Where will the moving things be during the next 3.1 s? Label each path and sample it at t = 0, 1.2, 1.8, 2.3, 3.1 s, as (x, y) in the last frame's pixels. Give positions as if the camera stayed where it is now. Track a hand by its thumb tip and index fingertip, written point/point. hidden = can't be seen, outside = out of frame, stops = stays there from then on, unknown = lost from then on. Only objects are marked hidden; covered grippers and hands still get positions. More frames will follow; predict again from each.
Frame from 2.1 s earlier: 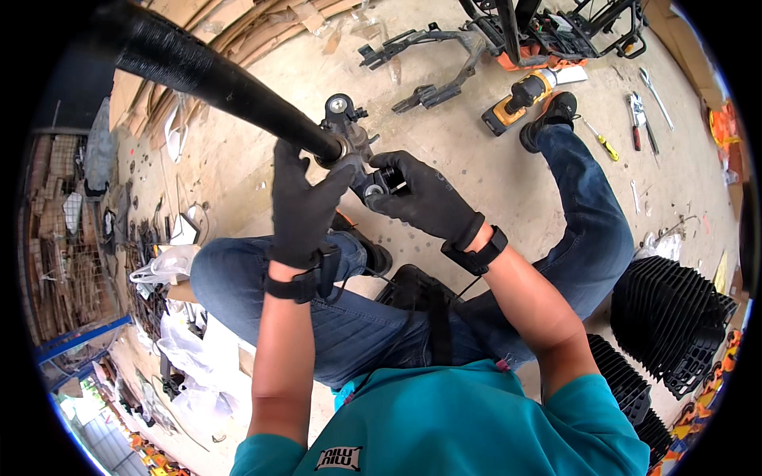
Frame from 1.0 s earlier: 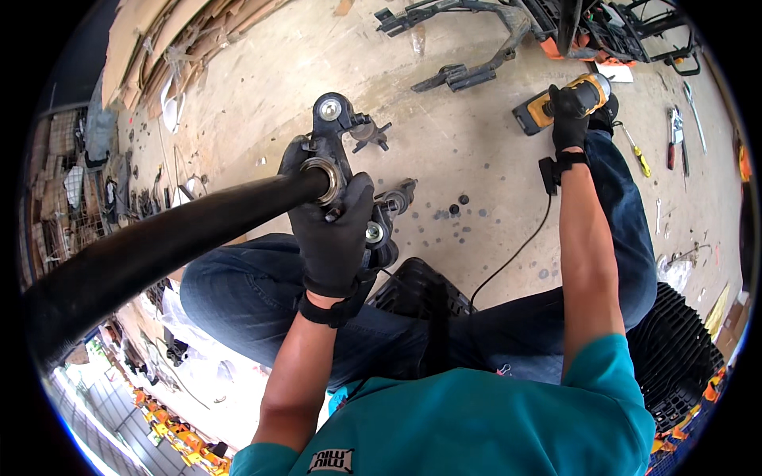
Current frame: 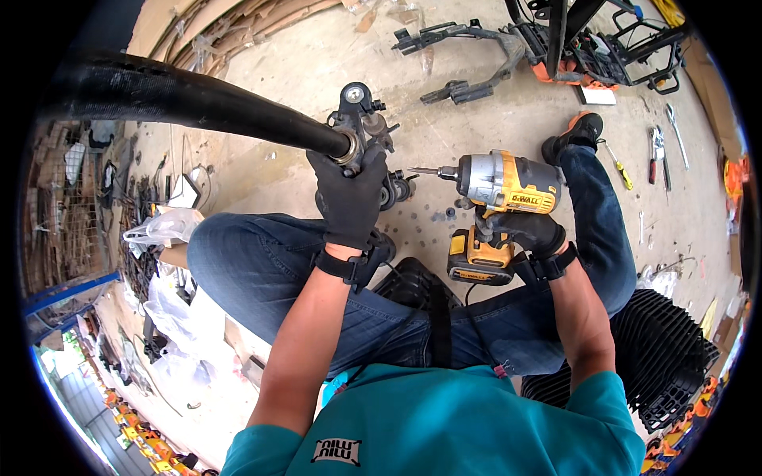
yellow DeWalt impact wrench: (498, 202) (489, 183) (492, 181) stops
black scooter front fork with steering tube: (345, 145) (339, 148) (330, 151) stops
right hand: (493, 225)/(481, 194) (485, 216)/(472, 184) (484, 216)/(466, 193) (481, 214)/(463, 192) (481, 208)/(461, 192)

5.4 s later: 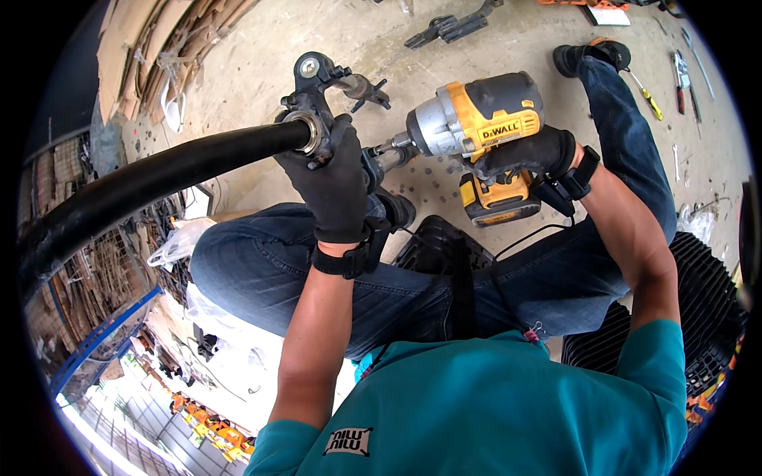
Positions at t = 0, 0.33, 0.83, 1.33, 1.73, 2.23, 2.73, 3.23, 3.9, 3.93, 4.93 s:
yellow DeWalt impact wrench: (483, 133) (483, 133) (484, 129) (482, 127) (508, 119) (494, 135) (487, 138) (483, 148) (452, 146) (449, 143) (435, 145)
black scooter front fork with steering tube: (306, 133) (307, 134) (308, 131) (305, 133) (301, 138) (300, 137) (300, 135) (299, 137) (276, 145) (268, 152) (281, 141)
left hand: (349, 128)/(304, 116) (350, 127)/(306, 115) (352, 127)/(303, 113) (350, 127)/(303, 113) (348, 131)/(306, 116) (347, 132)/(308, 121) (347, 131)/(309, 119) (347, 131)/(310, 119) (329, 172)/(320, 141) (326, 166)/(315, 137) (302, 129)/(292, 122)
right hand: (486, 164)/(463, 145) (486, 166)/(464, 146) (486, 163)/(463, 142) (487, 161)/(462, 138) (509, 151)/(486, 129) (493, 168)/(470, 145) (487, 171)/(464, 148) (485, 185)/(462, 149) (453, 164)/(436, 153) (451, 166)/(436, 155) (424, 168)/(411, 159)

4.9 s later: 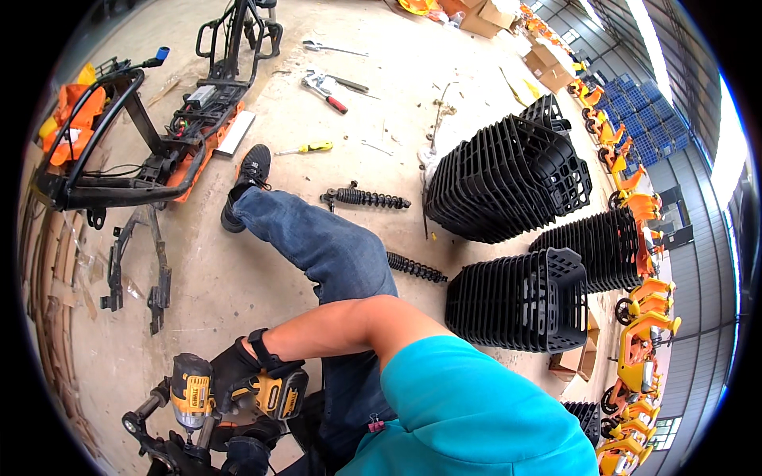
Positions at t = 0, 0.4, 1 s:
right hand: (223, 411)/(216, 411) (222, 410)/(218, 411) (227, 395)/(217, 396)

